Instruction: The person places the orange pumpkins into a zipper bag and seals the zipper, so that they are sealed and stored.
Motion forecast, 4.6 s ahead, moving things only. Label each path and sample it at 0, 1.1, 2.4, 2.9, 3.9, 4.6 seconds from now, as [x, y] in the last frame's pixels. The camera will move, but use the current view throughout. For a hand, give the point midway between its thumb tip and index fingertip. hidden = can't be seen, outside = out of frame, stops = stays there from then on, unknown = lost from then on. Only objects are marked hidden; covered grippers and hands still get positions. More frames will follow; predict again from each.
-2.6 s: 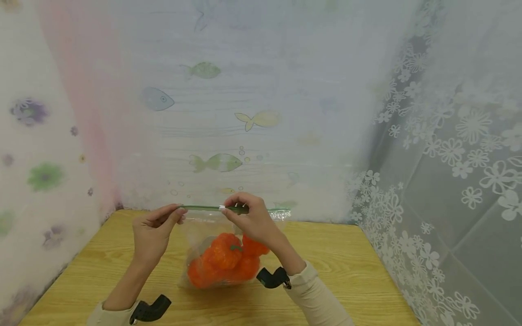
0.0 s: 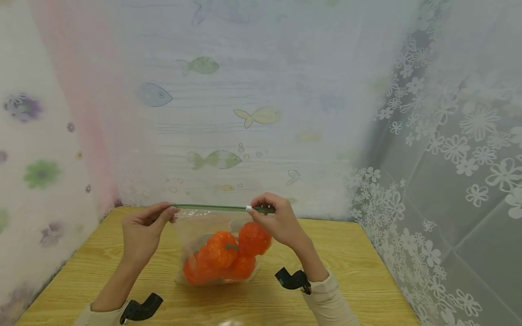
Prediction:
clear zipper bag of orange pumpkins: [224, 245] [220, 241] [219, 241] [218, 238] [234, 267] [229, 258]
left hand: [172, 208] [166, 204] [163, 205] [163, 200] [182, 210] [188, 203]
right hand: [247, 211] [257, 208] [274, 209] [273, 209] [284, 216] [273, 210]

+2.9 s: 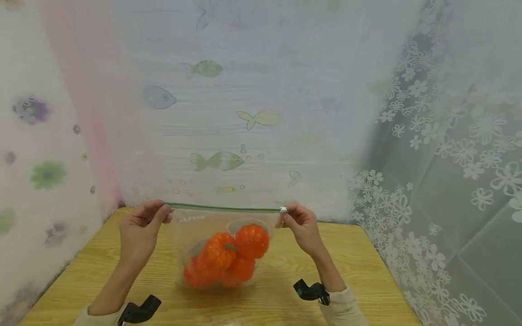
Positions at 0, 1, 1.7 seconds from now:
clear zipper bag of orange pumpkins: [223, 246] [240, 275] [233, 265]
left hand: [166, 208] [185, 218] [190, 210]
right hand: [278, 215] [289, 222] [277, 215]

